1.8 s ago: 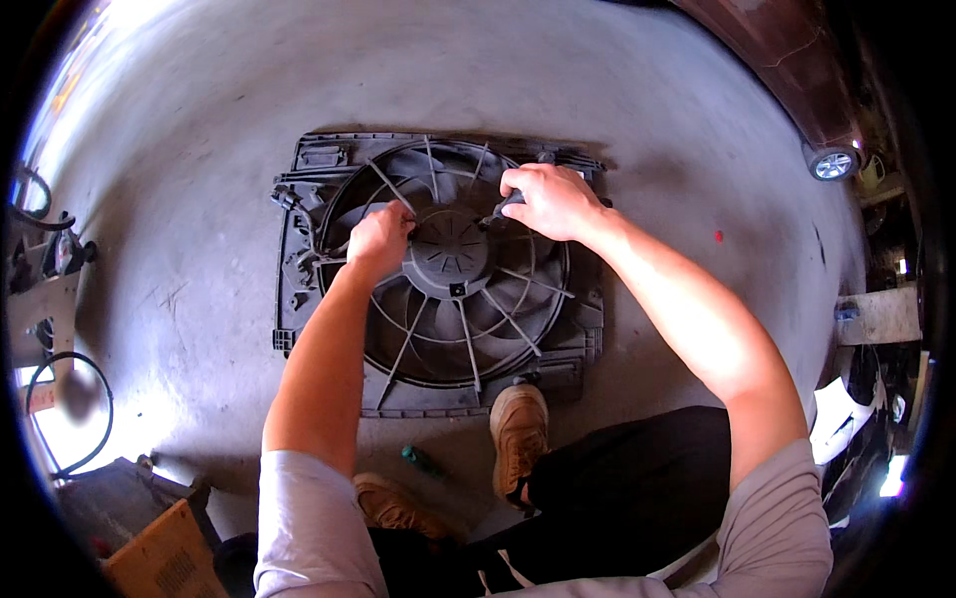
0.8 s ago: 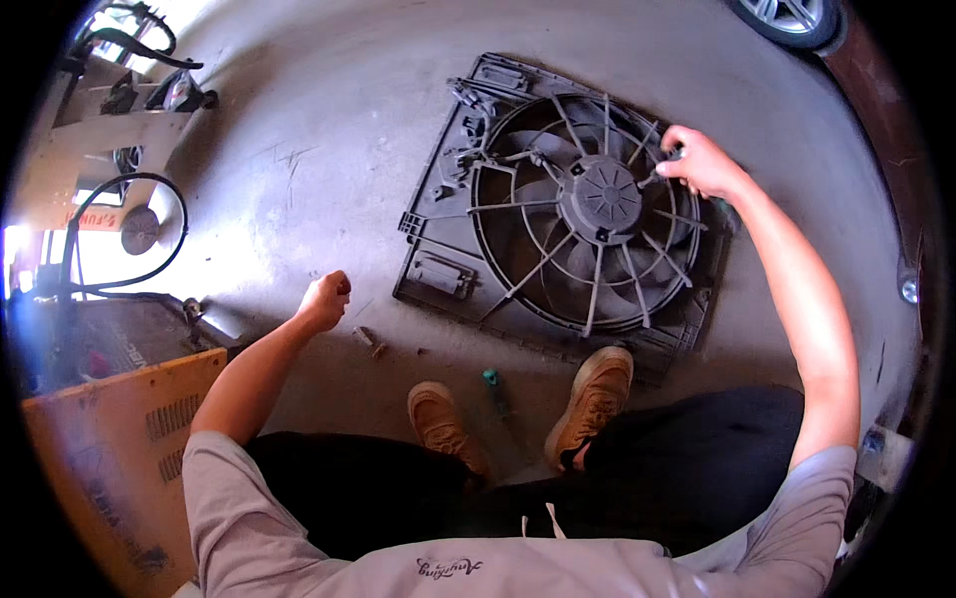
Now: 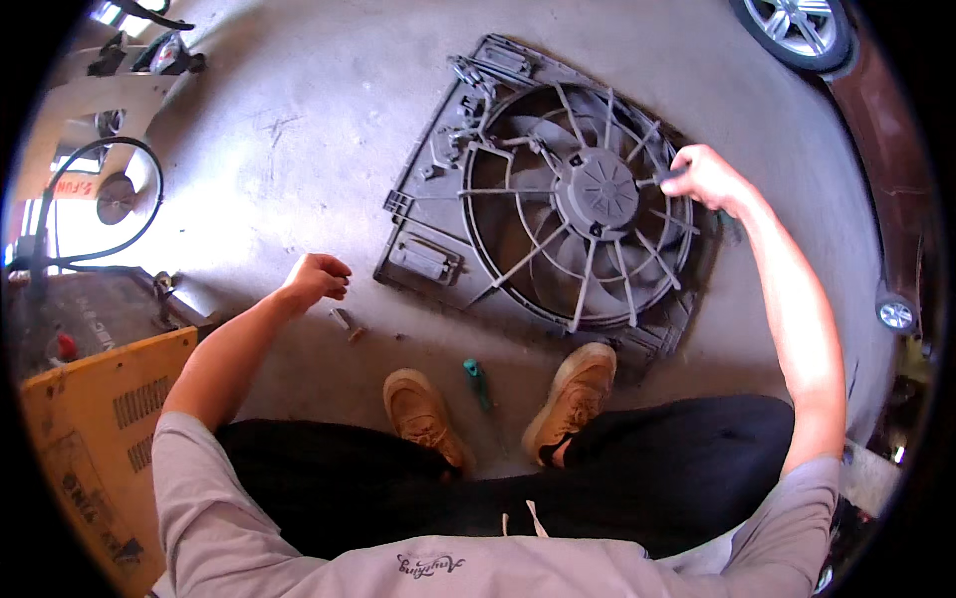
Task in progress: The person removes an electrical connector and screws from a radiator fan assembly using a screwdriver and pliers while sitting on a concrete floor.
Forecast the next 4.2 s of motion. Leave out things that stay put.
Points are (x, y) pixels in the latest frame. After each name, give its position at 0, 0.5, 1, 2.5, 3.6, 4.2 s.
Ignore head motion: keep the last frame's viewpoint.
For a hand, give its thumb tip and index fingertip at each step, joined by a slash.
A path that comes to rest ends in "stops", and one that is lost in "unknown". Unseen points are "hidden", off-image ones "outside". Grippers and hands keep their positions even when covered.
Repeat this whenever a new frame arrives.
left hand: (349, 280)/(352, 273) (363, 239)/(367, 234) (356, 265)/(358, 263) (338, 275)/(342, 272) stops
right hand: (673, 180)/(685, 178) (702, 174)/(719, 174) (665, 172)/(693, 174) (666, 177)/(674, 162) (675, 188)/(673, 166) (659, 187)/(661, 169)

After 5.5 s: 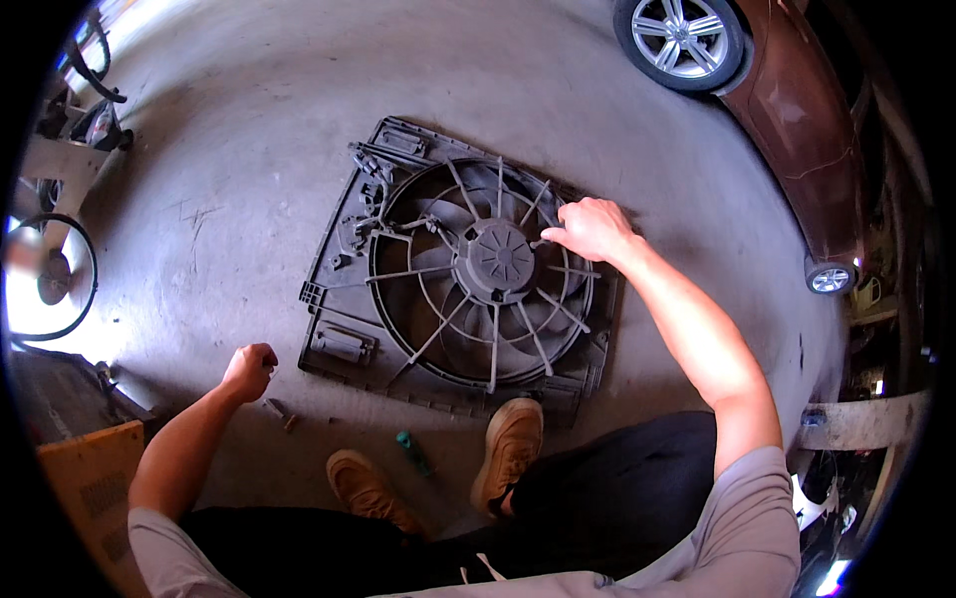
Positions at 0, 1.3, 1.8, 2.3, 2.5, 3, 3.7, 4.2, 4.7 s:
ratchet wrench with socket: (550, 236) (554, 228) (551, 232) (553, 229) (561, 229) (591, 231) (581, 205) stops
left hand: (268, 371)/(272, 367) (266, 364)/(271, 362) (264, 364)/(268, 364) (262, 361)/(267, 360) (261, 364)/(267, 363) (261, 368)/(265, 366) (248, 382)/(255, 378) (261, 386)/(269, 384) (268, 387)/(275, 383)
right hand: (558, 243)/(562, 228) (551, 237)/(566, 222) (559, 242)/(558, 222) (558, 237)/(558, 221) (561, 229)/(568, 218) (577, 213)/(591, 215) (537, 247)/(536, 242) stops

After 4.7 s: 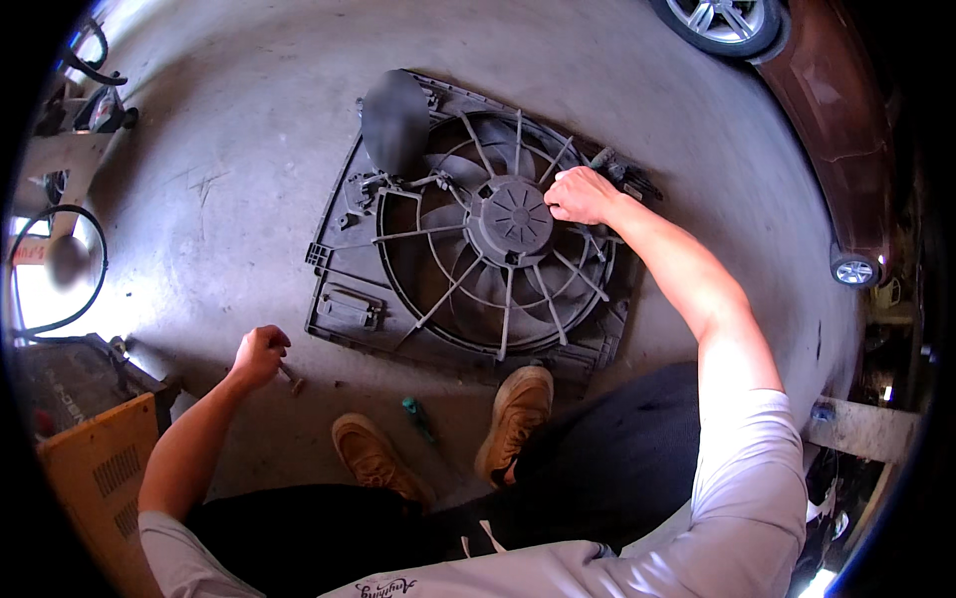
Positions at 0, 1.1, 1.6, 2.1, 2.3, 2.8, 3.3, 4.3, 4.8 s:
ratchet wrench with socket: (599, 160) (602, 159) (619, 166) (606, 157) (612, 161) (511, 236) (384, 337) (208, 359) (211, 371)
green and black screwdriver: (420, 422) (420, 422) (420, 422) (420, 422) (420, 422) (420, 422) (420, 422) (401, 347) (388, 282)
left hand: (277, 350)/(284, 345) (315, 329)/(318, 324) (315, 328)/(318, 325) (314, 324)/(316, 322) (321, 309)/(330, 314) (383, 268)/(428, 303) (390, 287)/(397, 314) (222, 362)/(237, 381) (237, 369)/(241, 393)
right hand: (557, 207)/(562, 204) (557, 206)/(559, 204) (558, 203)/(554, 198) (553, 208)/(557, 203) (557, 206)/(557, 201) (441, 322)/(436, 313) (353, 250)/(377, 253) (409, 422)/(414, 385) (374, 289)/(391, 270)

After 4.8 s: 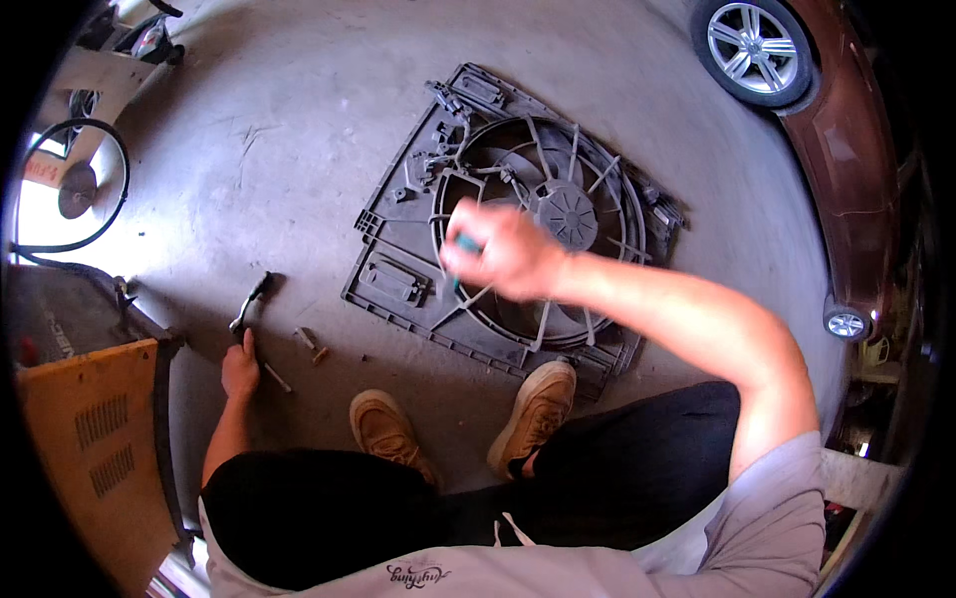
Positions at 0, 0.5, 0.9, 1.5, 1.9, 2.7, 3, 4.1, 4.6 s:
green and black screwdriver: (463, 254) (464, 144) (457, 141) (461, 134) (451, 139) (430, 148) hidden hidden hidden
left hand: (247, 331)/(244, 358) (345, 384)/(324, 395) (335, 376)/(319, 390) (313, 359)/(295, 367) (292, 192)/(238, 228) (363, 186)/(313, 214) (380, 189)/(334, 215) (362, 193)/(318, 216) (359, 197)/(315, 219)
right hand: (444, 260)/(460, 245) (458, 119)/(482, 108) (454, 116)/(480, 106) (462, 112)/(481, 99) (421, 135)/(446, 111) (401, 99)/(414, 129) (407, 94)/(414, 121) (370, 93)/(381, 120) (397, 68)/(396, 105)

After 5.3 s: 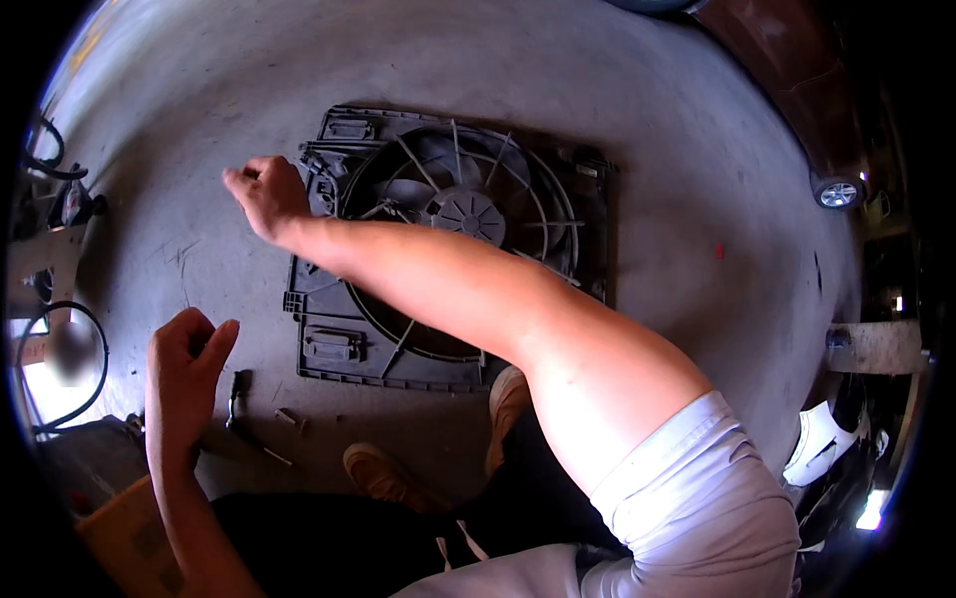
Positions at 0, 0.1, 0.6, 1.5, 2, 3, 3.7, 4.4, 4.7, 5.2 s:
green and black screwdriver: hidden hidden hidden hidden (262, 218) hidden (295, 231) (302, 134) hidden hidden
left hand: (227, 328)/(205, 357) (227, 326)/(206, 356) (231, 326)/(209, 354) (236, 319)/(214, 347) (238, 322)/(218, 347) (231, 314)/(212, 344) (336, 249)/(318, 247) (303, 286)/(302, 294) (317, 316)/(314, 332) (356, 327)/(332, 338)
right hand: (226, 184)/(243, 208) (228, 184)/(245, 206) (218, 217)/(240, 233) (225, 180)/(244, 203) (221, 207)/(250, 221) (270, 234)/(275, 203) (303, 228)/(278, 213) (292, 79)/(302, 79) (331, 226)/(327, 219) (341, 220)/(340, 218)

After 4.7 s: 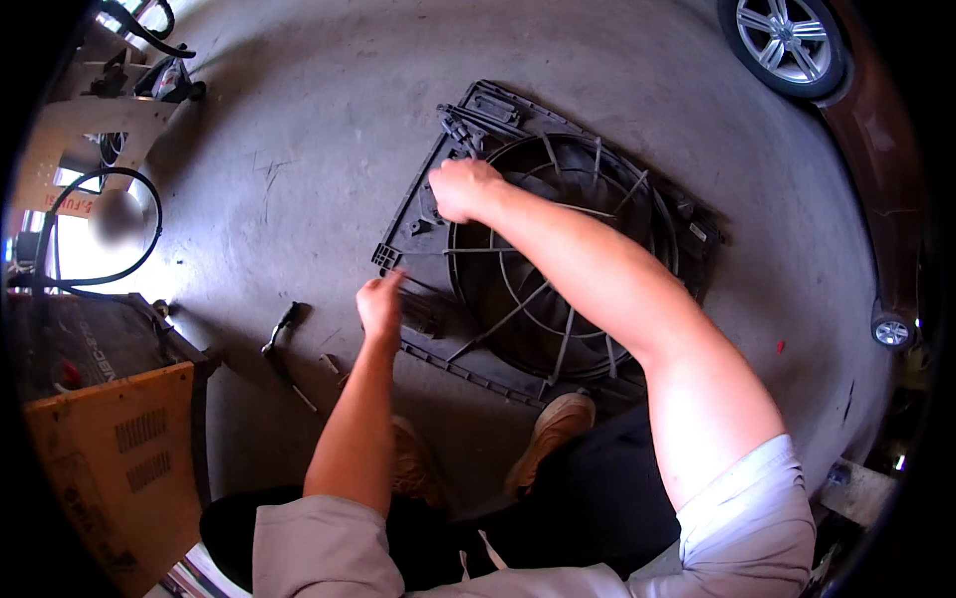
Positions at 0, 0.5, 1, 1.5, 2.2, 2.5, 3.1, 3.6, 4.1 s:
green and black screwdriver: hidden hidden hidden (525, 207) (497, 226) (499, 232) (504, 224) (562, 186) (563, 179)
wired electrical connector module with pale green resistor: (441, 202) (434, 201) (433, 194) (431, 175) (439, 167) (461, 154) (432, 160) (444, 173) (455, 161)
left hand: (399, 277)/(390, 292) (433, 302)/(405, 304) (435, 302)/(410, 302) (439, 301)/(412, 305) (436, 301)/(410, 304) (435, 302)/(409, 306) (460, 226)/(445, 239) (452, 193)/(444, 172) (456, 196)/(443, 187)
right hand: (450, 195)/(446, 188) (460, 194)/(458, 190) (444, 196)/(454, 182) (452, 182)/(462, 188) (458, 166)/(464, 186) (481, 157)/(482, 179) (458, 154)/(456, 178) (598, 125)/(594, 129) (607, 131)/(602, 137)

